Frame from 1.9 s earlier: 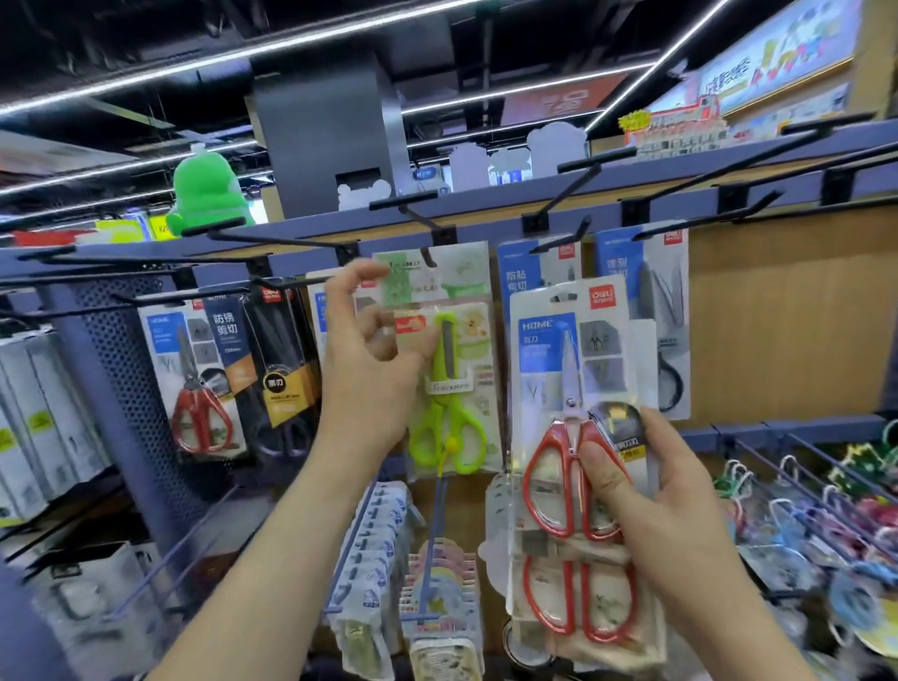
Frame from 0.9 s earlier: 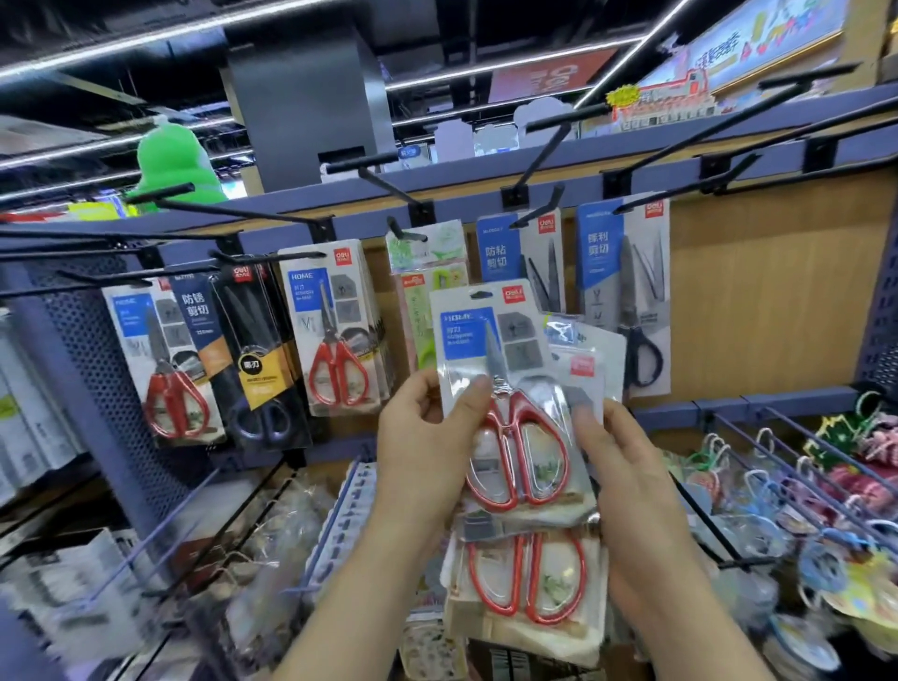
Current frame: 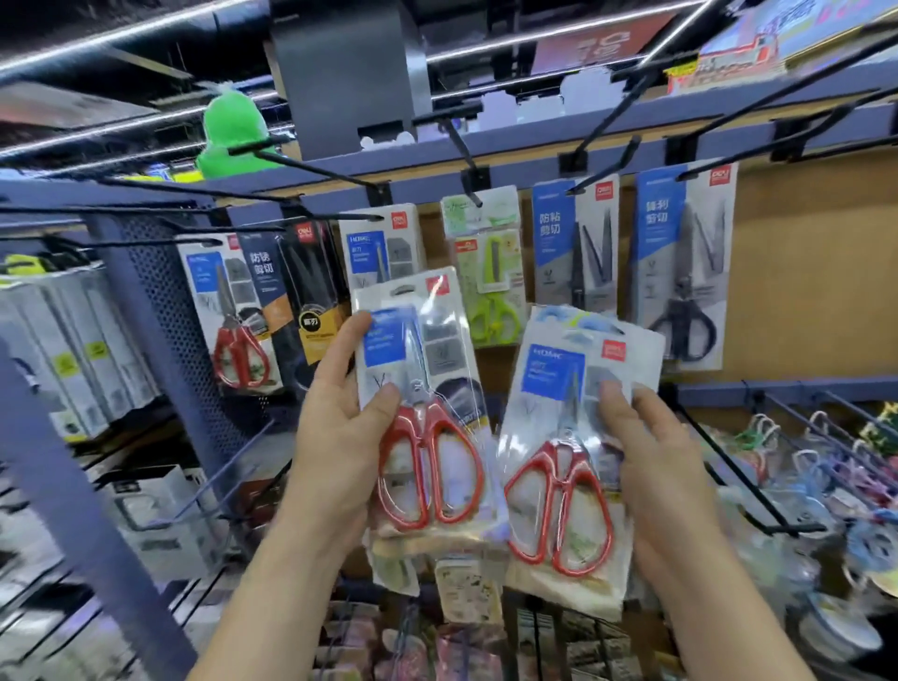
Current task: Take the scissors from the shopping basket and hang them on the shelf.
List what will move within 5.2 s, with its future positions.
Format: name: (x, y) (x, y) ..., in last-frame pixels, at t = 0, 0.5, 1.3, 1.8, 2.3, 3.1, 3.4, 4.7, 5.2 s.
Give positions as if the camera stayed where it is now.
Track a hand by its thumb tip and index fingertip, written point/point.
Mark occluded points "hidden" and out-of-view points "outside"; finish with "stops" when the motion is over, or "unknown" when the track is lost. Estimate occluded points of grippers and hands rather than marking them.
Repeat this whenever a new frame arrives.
red-handled scissors pack: (425, 410) (372, 449) (211, 376) (80, 339) (159, 333) (228, 315) (204, 295) stops
red-handled scissors pack: (568, 461) (428, 493) (300, 463) (172, 445) (218, 437) (293, 426) (257, 417) (239, 315) (321, 287)
blue children's scissors pack with yellow spring: (575, 320) (412, 340) (317, 325) (225, 314) (248, 327) (312, 319) (301, 311) (413, 368) (455, 366)
red-handled scissors pack: (645, 354) (464, 351) (392, 326) (302, 310) (322, 321) (374, 328) (362, 322) (460, 332) (509, 349)
left hand: (398, 383)/(378, 313) (338, 342)/(339, 333) (144, 274)/(147, 279) (30, 228)/(24, 226) (86, 261)/(85, 252) (201, 317)/(170, 303) (286, 336)/(274, 323) (288, 210)/(295, 209) (337, 262)/(306, 250)
right hand: (601, 382)/(581, 376) (426, 462)/(426, 420) (355, 403)/(352, 383) (278, 400)/(269, 379) (294, 405)/(289, 383) (345, 383)/(343, 372) (350, 382)/(322, 366) (425, 368)/(408, 340) (481, 366)/(501, 320)

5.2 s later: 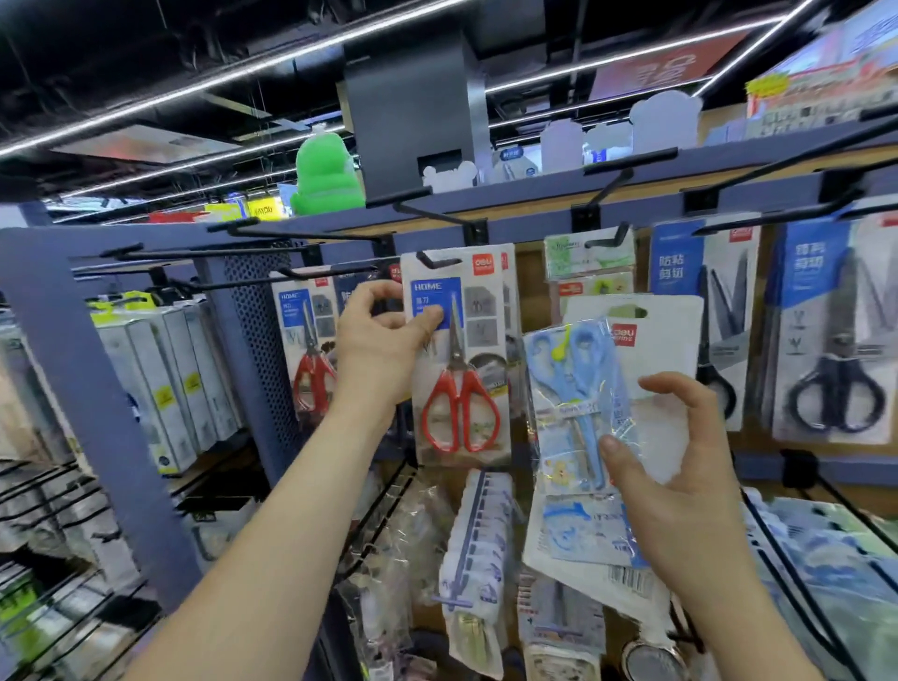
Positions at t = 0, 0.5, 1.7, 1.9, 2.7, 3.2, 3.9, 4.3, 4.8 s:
red-handled scissors pack: (460, 357) (477, 319) stops
blue children's scissors pack with yellow spring: (578, 435) (591, 426) (637, 401) (660, 349) (615, 348) (585, 317) stops
red-handled scissors pack: (648, 421) (670, 419) (783, 429) (841, 410) (745, 434) (809, 447) (723, 463) (612, 506) (447, 476)
left hand: (438, 308)/(408, 295) (456, 304)/(428, 289) (567, 313)/(572, 310) (630, 218)/(631, 218) (603, 349)/(586, 283) (575, 313)/(563, 259) (603, 311)/(605, 312) (498, 351)/(510, 359) (335, 378)/(305, 375)
right hand: (608, 436)/(642, 389) (614, 419)/(648, 396) (734, 463)/(726, 445) (757, 442)/(759, 428) (686, 394)/(683, 404) (810, 416)/outside (825, 373)/(663, 387) (599, 536)/(586, 479) (460, 502)/(459, 462)

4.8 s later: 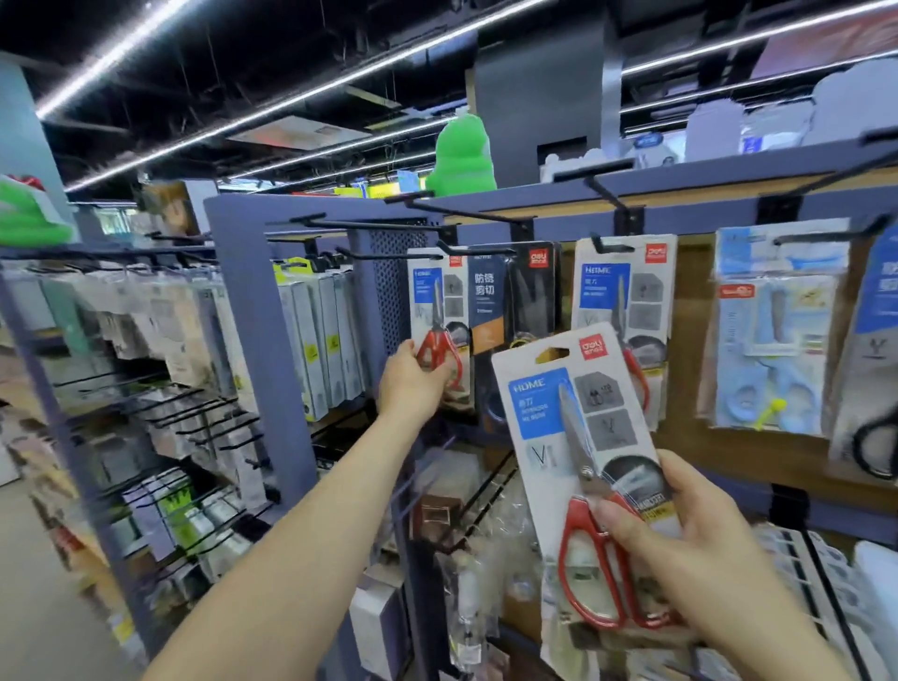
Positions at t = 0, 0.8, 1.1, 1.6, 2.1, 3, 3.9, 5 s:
red-handled scissors pack: (439, 330) (331, 353) (227, 383) (281, 434) (324, 426) (554, 375) (597, 360) (620, 334)
red-handled scissors pack: (592, 477) (496, 384) (402, 349) (399, 340) (434, 331) (431, 322) stops
left hand: (457, 358)/(428, 351) (305, 377)/(307, 361) (203, 422)/(198, 394) (269, 458)/(261, 389) (311, 453)/(308, 395) (581, 274)/(565, 270) (597, 232)/(602, 240) (585, 318)/(575, 267)
right hand: (591, 507)/(594, 465) (516, 436)/(496, 387) (420, 391)/(416, 363) (391, 346)/(408, 319) (435, 361)/(432, 320) (545, 452)/(533, 455) (590, 436)/(584, 447) (657, 428)/(693, 388)

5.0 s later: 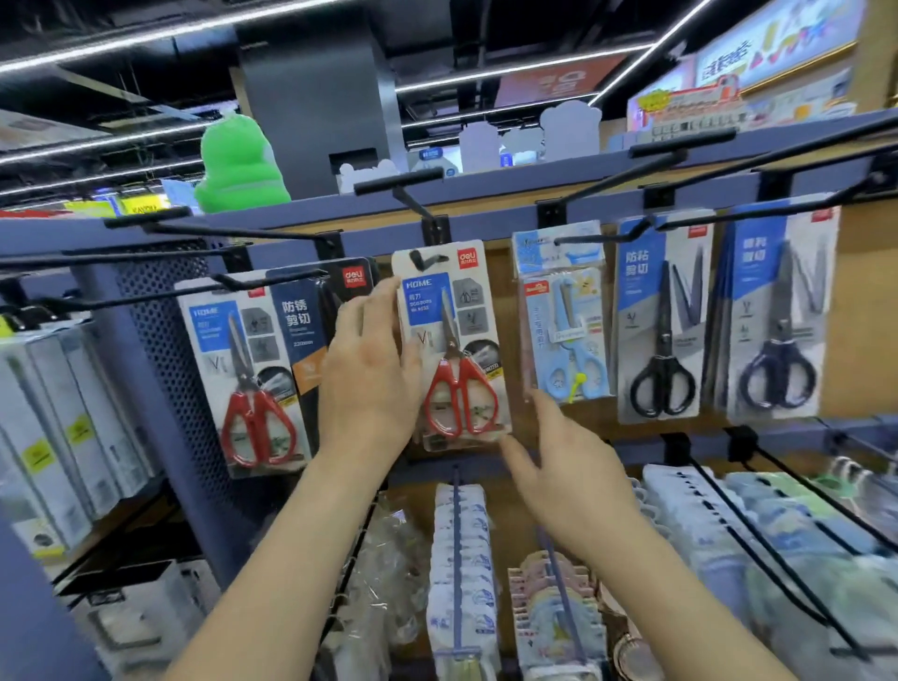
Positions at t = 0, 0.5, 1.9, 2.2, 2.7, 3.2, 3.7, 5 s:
red-handled scissors pack: (453, 347) (467, 321) stops
left hand: (416, 336)/(395, 283) outside outside outside outside outside outside outside
right hand: (502, 430)/(522, 382) outside outside outside unknown

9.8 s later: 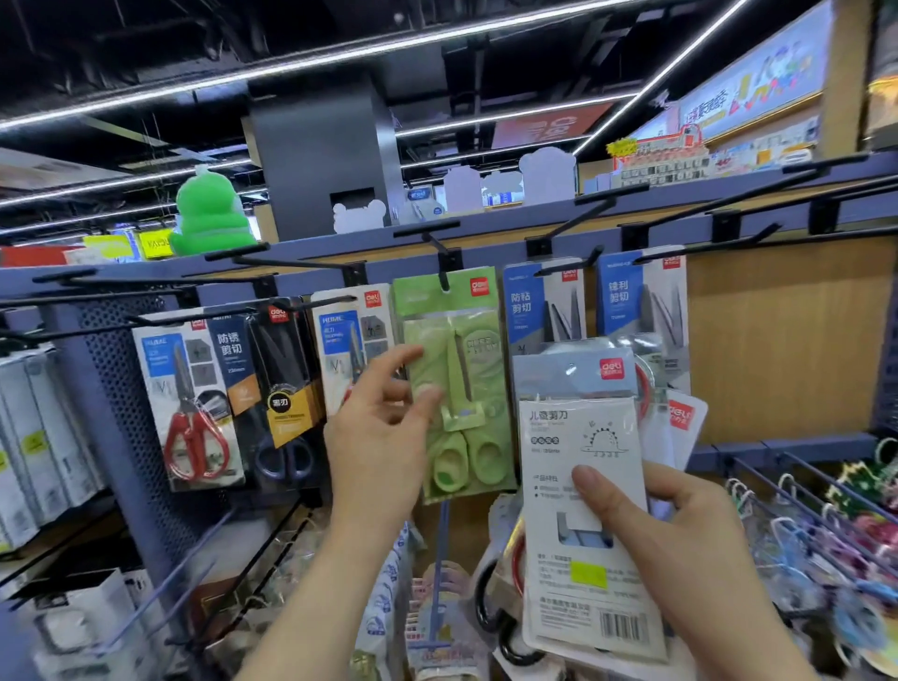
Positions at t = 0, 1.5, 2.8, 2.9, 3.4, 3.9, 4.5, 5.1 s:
pale green scissors in green packet: (457, 383) (458, 309) hidden hidden hidden hidden hidden hidden
light blue scissors in blue packet: (584, 498) (456, 474) (455, 374) (462, 360) (457, 351) stops
red-handled scissors pack: (651, 386) (545, 560) (557, 481) (594, 470) (600, 448) (530, 431) (434, 539) (355, 535)
bunch of red and black scissors packs: (681, 428) outside (459, 566) (482, 552) (546, 619) (593, 569) (601, 636) outside
left hand: (436, 384)/(427, 341) (354, 308)/(418, 317) (437, 353)/(416, 299) (438, 353)/(423, 298) (536, 440)/(539, 439) (491, 472)/(498, 477) (369, 460)/(355, 443) (252, 426)/(271, 432)
right hand: (576, 470)/(570, 477) (508, 539)/(497, 536) (552, 448)/(538, 458) (590, 456)/(576, 437) (602, 434)/(680, 371) (635, 455)/(685, 386) (550, 447)/(554, 503) (385, 548)/(408, 538)

